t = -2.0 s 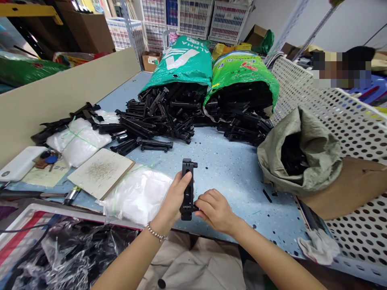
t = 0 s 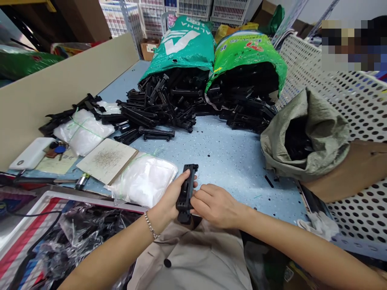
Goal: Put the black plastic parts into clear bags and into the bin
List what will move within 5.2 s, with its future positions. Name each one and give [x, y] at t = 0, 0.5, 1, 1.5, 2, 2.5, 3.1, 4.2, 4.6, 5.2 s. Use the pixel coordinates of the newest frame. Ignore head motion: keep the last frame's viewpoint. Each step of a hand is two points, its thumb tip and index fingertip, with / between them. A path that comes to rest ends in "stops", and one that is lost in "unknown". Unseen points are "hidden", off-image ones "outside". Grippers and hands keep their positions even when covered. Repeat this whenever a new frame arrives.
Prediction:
black plastic part: [186, 193] [180, 180] [189, 169] [212, 176] stops
black plastic part: [157, 134] [157, 134] [157, 134] [165, 139] [189, 164] [188, 164] [211, 174] stops
black plastic part: hidden hidden hidden hidden hidden hidden [182, 118] [188, 159] [201, 175] [201, 175]
black plastic part: hidden hidden hidden hidden hidden hidden hidden hidden [178, 119] [195, 171]
left hand: [191, 170]/[195, 178] [185, 168]/[190, 167] [195, 164]/[187, 157] [171, 158]/[168, 153] [197, 159]/[194, 158] [191, 162]/[180, 153] [179, 157]/[173, 148] [191, 159]/[190, 158] [188, 168]/[185, 163] [201, 160]/[197, 153]
right hand: [192, 212]/[196, 209] [193, 205]/[193, 206] [200, 163]/[198, 171] [175, 143]/[174, 151] [199, 142]/[201, 153] [195, 157]/[196, 164] [190, 124]/[190, 116] [196, 168]/[198, 175] [189, 126]/[187, 126] [200, 155]/[200, 154]

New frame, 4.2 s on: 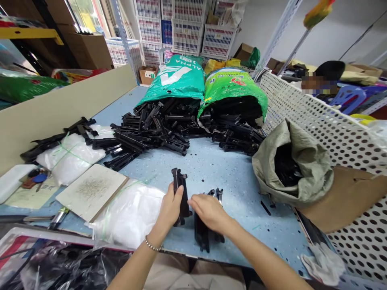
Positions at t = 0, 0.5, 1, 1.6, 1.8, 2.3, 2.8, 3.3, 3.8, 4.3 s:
black plastic part: [180, 196] [213, 213] stops
black plastic part: hidden [172, 148] [188, 209] [179, 213] [186, 222] [199, 212] stops
black plastic part: hidden hidden [175, 165] [175, 165] [175, 165] [179, 204] [173, 206] [180, 214] [182, 212] [185, 218]
black plastic part: hidden hidden hidden hidden hidden hidden [177, 145] [178, 143] [182, 153] [182, 153]
left hand: [184, 188]/[183, 185] [181, 198]/[178, 190] [194, 193]/[190, 182] [179, 200]/[175, 191] [182, 206]/[181, 199] [183, 193]/[185, 187] [175, 190]/[177, 185] [184, 205]/[177, 195] [184, 208]/[179, 206] [154, 228]/[150, 226]
right hand: [189, 198]/[192, 205] [183, 151]/[181, 150] [193, 185]/[194, 182] [181, 185]/[178, 186] [177, 165]/[173, 165] [190, 188]/[190, 187] [181, 221]/[187, 223] [185, 150]/[186, 147] [189, 236]/[193, 205] [190, 235]/[188, 224]

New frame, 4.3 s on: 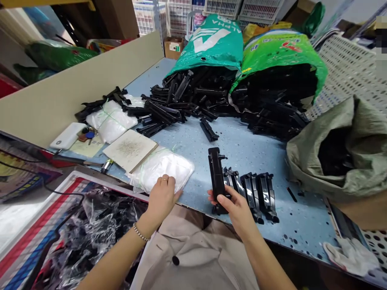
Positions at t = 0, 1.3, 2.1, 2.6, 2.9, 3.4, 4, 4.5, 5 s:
black plastic part: [227, 179] [227, 179] [227, 179] [227, 179] [222, 190] [205, 186] [190, 174] [181, 172] [173, 193]
black plastic part: [216, 180] [173, 168] [168, 195] [139, 221] hidden hidden hidden hidden hidden
clear plastic bag: hidden [165, 187] [160, 177] [143, 208] hidden hidden hidden hidden hidden
clear plastic bag: hidden hidden hidden hidden hidden hidden [172, 187] [167, 190] [155, 175]
left hand: [180, 187]/[177, 186] [169, 183]/[158, 183] [153, 182]/[160, 165] [140, 256]/[156, 236] unknown
right hand: [216, 197]/[213, 190] [182, 179]/[175, 180] [187, 197]/[174, 209] [172, 232]/[167, 211] [227, 199]/[231, 192] [210, 197]/[208, 187] [191, 185]/[186, 182] [183, 183]/[178, 180] [183, 200]/[180, 202]

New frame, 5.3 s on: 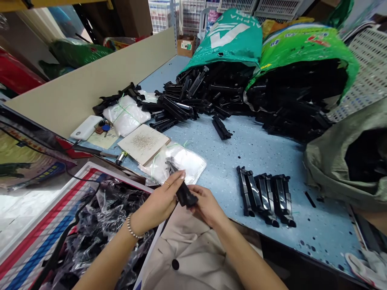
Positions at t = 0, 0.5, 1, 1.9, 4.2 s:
black plastic part: [247, 190] [247, 190] [246, 190] [209, 175] hidden
black plastic part: [181, 186] [172, 187] [112, 230] hidden hidden
clear plastic bag: [175, 173] [171, 179] [112, 227] hidden hidden
left hand: [173, 196]/[187, 174] [175, 228]/[187, 213] [111, 230]/[108, 235] [183, 176]/[177, 181] unknown
right hand: [185, 193]/[185, 193] [174, 215]/[171, 203] [253, 197]/[254, 186] [213, 185]/[208, 184] [180, 186]/[175, 178]

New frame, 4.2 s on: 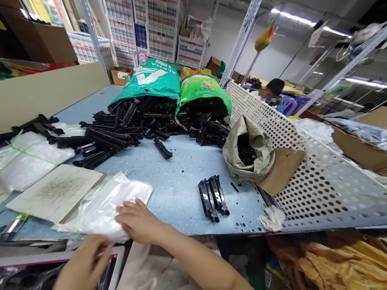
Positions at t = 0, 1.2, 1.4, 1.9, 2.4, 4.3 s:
black plastic part: [219, 195] [219, 195] [219, 195] [219, 195] [219, 195] [200, 198]
black plastic part: [208, 200] [150, 197] [131, 198] [143, 193] [145, 218] hidden
clear plastic bag: hidden [132, 213] [120, 219] [120, 217] [120, 218] hidden
right hand: [122, 227]/[115, 219] [147, 201]/[145, 203] [128, 210]/[127, 212] [138, 203]/[139, 202] [148, 225]/[149, 232] [205, 199]/[201, 196]

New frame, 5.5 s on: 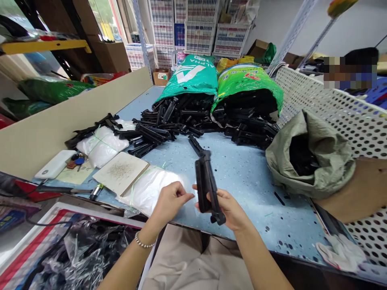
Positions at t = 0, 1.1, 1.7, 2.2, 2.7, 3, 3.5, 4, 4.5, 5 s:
black plastic part: [208, 187] [224, 188] [210, 211] hidden hidden hidden hidden hidden hidden hidden
black plastic part: [196, 145] [196, 145] [196, 145] [196, 145] [195, 155] [194, 188] [201, 190] [211, 199] [217, 199] [217, 199]
black plastic part: hidden hidden hidden hidden hidden hidden hidden [257, 130] [211, 173] [205, 182]
clear plastic bag: [188, 201] [199, 205] [199, 196] hidden hidden hidden hidden hidden hidden hidden
left hand: [192, 195]/[182, 200] [179, 195]/[191, 188] [194, 214]/[202, 190] unknown
right hand: [206, 193]/[198, 191] [223, 194]/[217, 195] [211, 213]/[208, 214] [198, 179]/[194, 172] [200, 165]/[199, 165] [217, 207]/[206, 195] [209, 211]/[210, 215] [254, 132]/[251, 130] [220, 172]/[210, 185] [216, 186]/[215, 194]

